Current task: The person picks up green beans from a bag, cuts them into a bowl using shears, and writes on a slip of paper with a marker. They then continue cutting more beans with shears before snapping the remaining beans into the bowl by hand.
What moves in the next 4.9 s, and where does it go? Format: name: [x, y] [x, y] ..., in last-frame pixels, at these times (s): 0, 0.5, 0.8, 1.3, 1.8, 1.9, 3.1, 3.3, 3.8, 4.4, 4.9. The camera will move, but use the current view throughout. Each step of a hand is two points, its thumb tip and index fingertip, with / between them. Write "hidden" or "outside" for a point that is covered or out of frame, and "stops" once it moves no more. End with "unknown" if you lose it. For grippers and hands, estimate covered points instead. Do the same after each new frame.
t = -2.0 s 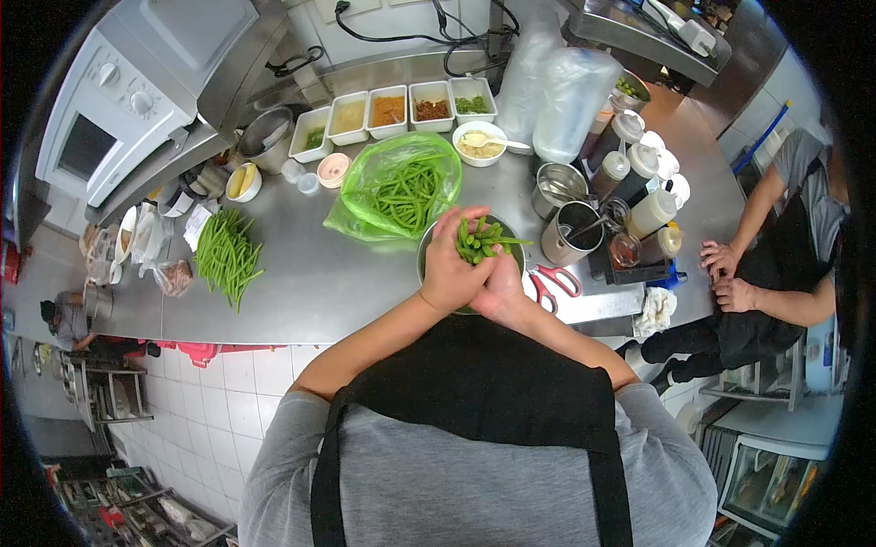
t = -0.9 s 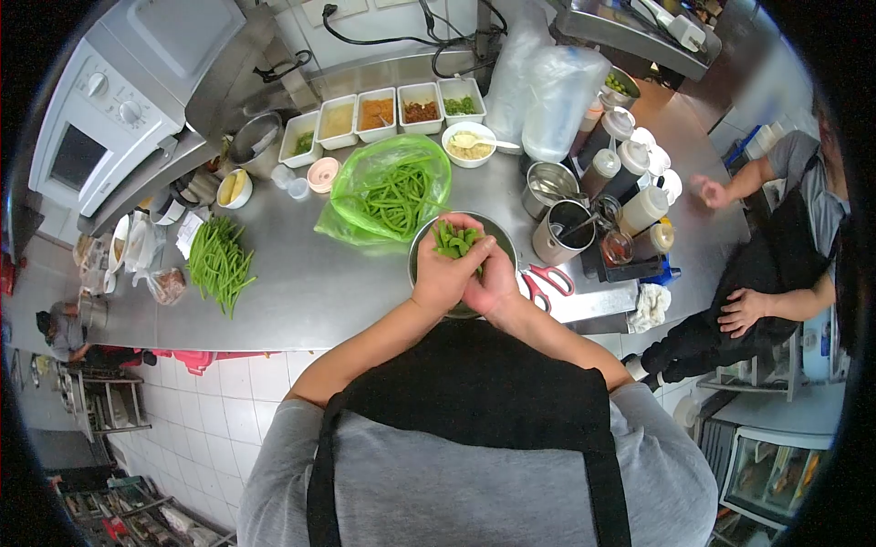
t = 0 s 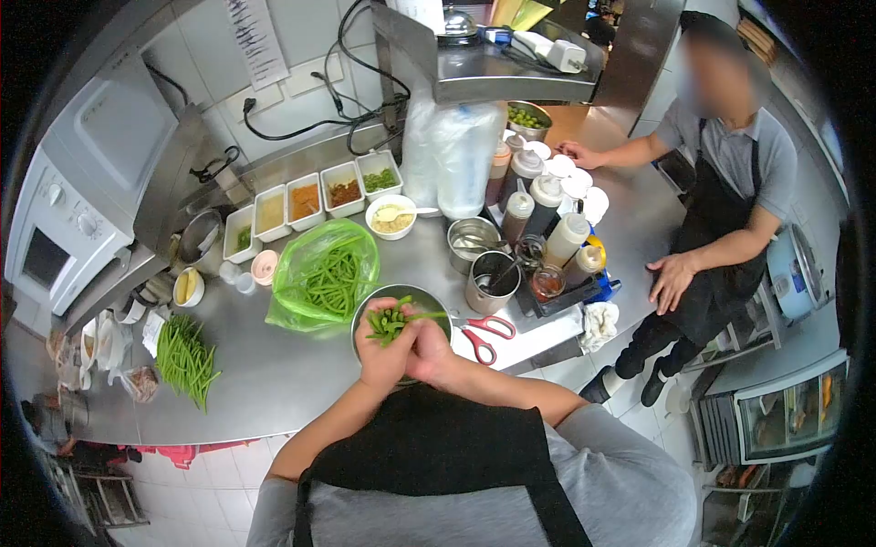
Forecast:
bunch of green beans: [390, 323] [371, 317] [391, 347] [380, 352] [380, 372] [389, 374] [354, 514] outside outside outside [176, 528]
left hand: [416, 323]/[398, 307] [404, 310]/[387, 304] [415, 341]/[401, 333] [384, 378]/[357, 309] [402, 378]/[406, 368] [405, 380]/[409, 367] [374, 509]/[372, 506] outside outside outside [189, 536]/[185, 526]
right hand: [403, 307]/[388, 307] [418, 298]/[376, 310] [404, 293]/[355, 310] [362, 327]/[362, 332] [372, 361]/[348, 323] [397, 336]/[352, 315] [359, 507]/[352, 503] outside outside [181, 546]/[179, 545] [190, 534]/[187, 533]

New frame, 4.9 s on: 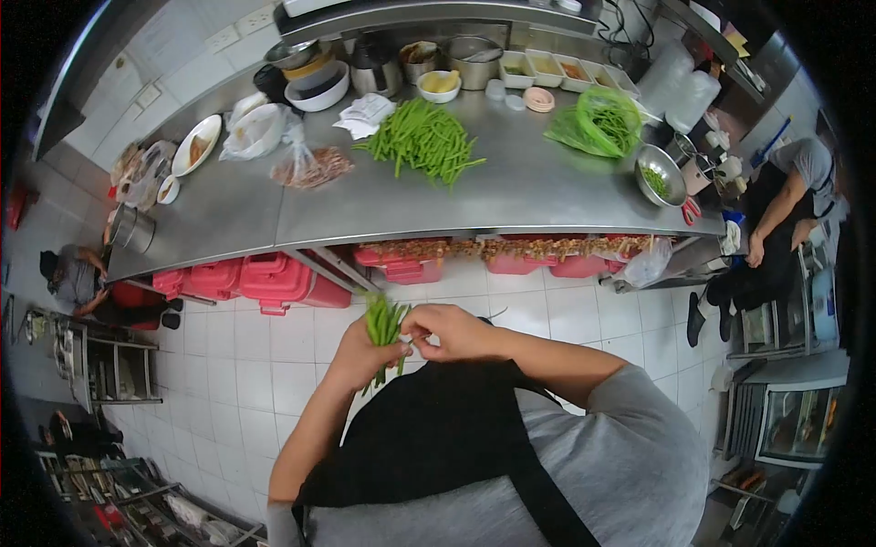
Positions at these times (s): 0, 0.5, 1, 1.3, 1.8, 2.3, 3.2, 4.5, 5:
bunch of green beans: [382, 335] [549, 168] [400, 92] [313, 192] [173, 365] [110, 349] [80, 307] [89, 264] [89, 254]
left hand: [407, 349]/[400, 331] [558, 187]/[548, 174] [409, 103]/[397, 99] [331, 191]/[328, 199] [184, 366]/[182, 362] [109, 338]/[112, 339] [83, 304]/[85, 303] [88, 270]/[91, 271] [87, 258]/[90, 257]
right hand: [418, 341]/[419, 336] [593, 172]/[590, 173] [662, 167]/[662, 161] [498, 108]/[494, 103] [171, 376]/[159, 363] [102, 351]/[103, 356] [75, 302]/[76, 306] [84, 254]/[92, 248] [81, 259]/[78, 253]

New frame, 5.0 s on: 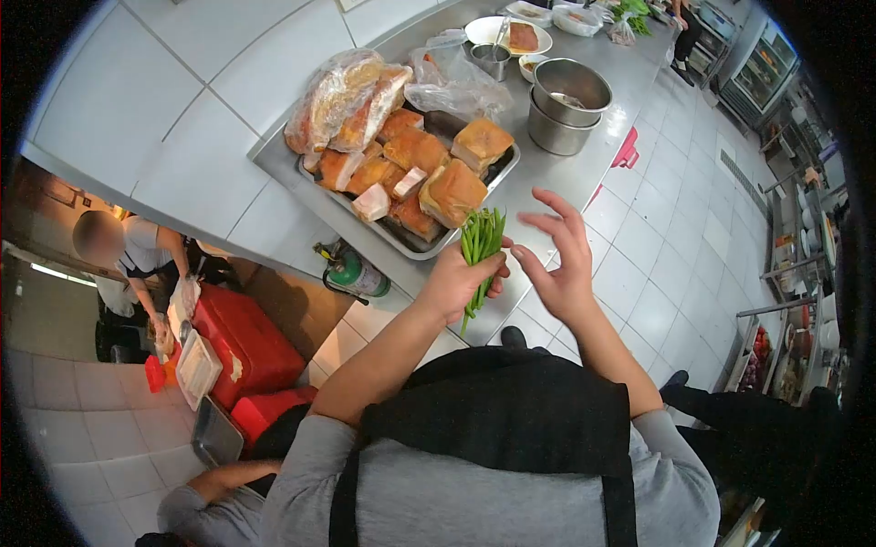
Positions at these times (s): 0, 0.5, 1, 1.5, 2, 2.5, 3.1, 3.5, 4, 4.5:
bunch of green beans: [479, 257] [459, 282] [454, 304] [420, 286] [441, 292] [439, 294] [457, 297] [455, 294] stops
left hand: [503, 256]/[508, 247] [484, 279]/[485, 271] [478, 303]/[486, 294] [441, 286]/[451, 281] [458, 291]/[469, 279] [468, 294]/[468, 288] [479, 305]/[483, 292] [476, 300]/[480, 293] [477, 302]/[478, 296] [476, 299]/[475, 298]
right hand: [519, 254]/[524, 217] [512, 249]/[508, 240] [453, 259]/[452, 259] [545, 158]/[542, 160] [461, 252]/[468, 252] [451, 265]/[452, 249] [472, 270]/[475, 258] [469, 269]/[472, 257] [472, 284]/[470, 272] [480, 275]/[481, 270]

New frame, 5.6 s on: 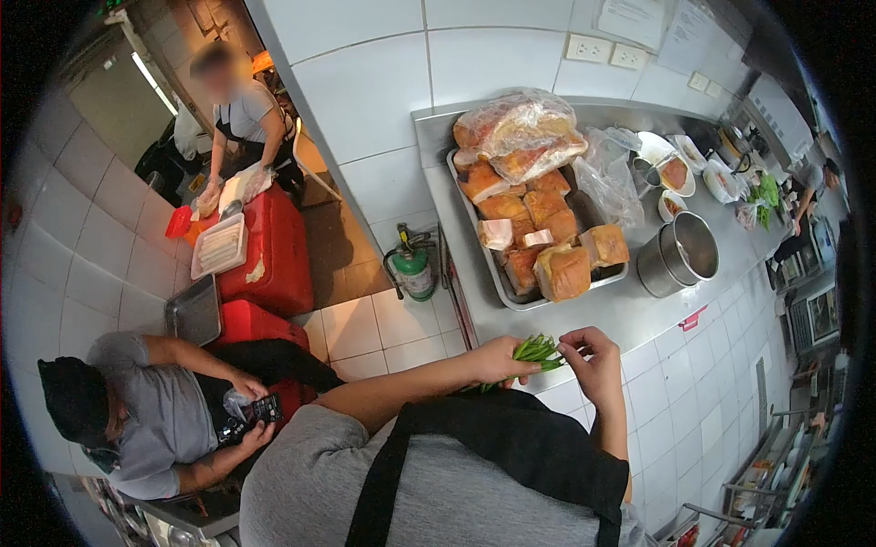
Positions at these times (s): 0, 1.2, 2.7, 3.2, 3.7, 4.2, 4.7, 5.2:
bunch of green beans: [528, 357] [501, 330] [483, 371] [476, 374] [508, 377] [563, 428] [577, 467] [583, 436]
left hand: [540, 368]/[535, 368] [518, 328]/[524, 337] [498, 371]/[502, 381] [487, 369]/[495, 378] [521, 388]/[524, 377] [577, 437]/[579, 426] [595, 472]/[595, 462] [593, 449]/[595, 435]
right hand: [564, 347]/[568, 342] [557, 343]/[560, 337] [518, 355]/[517, 356] [530, 354]/[523, 346] [552, 380]/[555, 362] [601, 428]/[598, 414] [603, 453]/[603, 449] [596, 428]/[595, 419]

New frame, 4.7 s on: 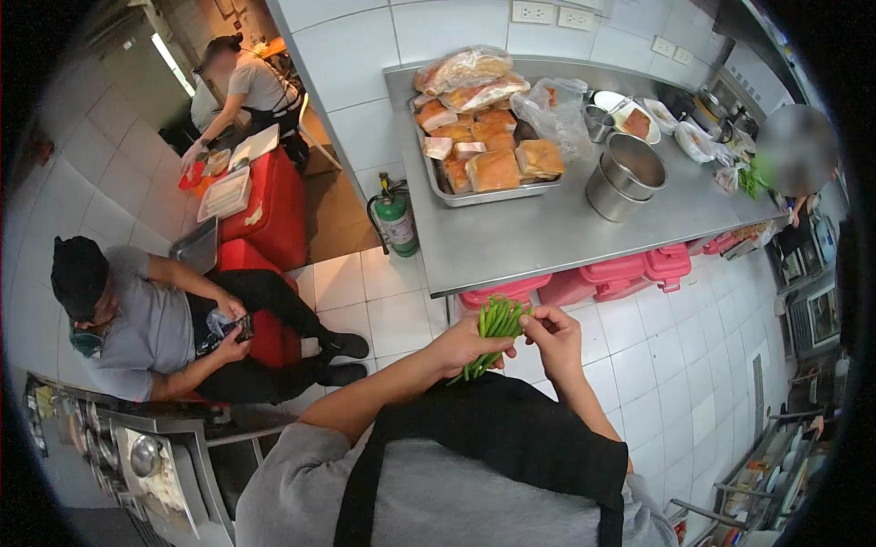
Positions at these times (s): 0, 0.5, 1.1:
bunch of green beans: [494, 334] [500, 301] [471, 238]
left hand: [514, 340]/[517, 334] [514, 319]/[519, 309] [482, 251]/[488, 248]
right hand: [522, 319]/[524, 317] [511, 287]/[511, 281] [494, 211]/[499, 193]

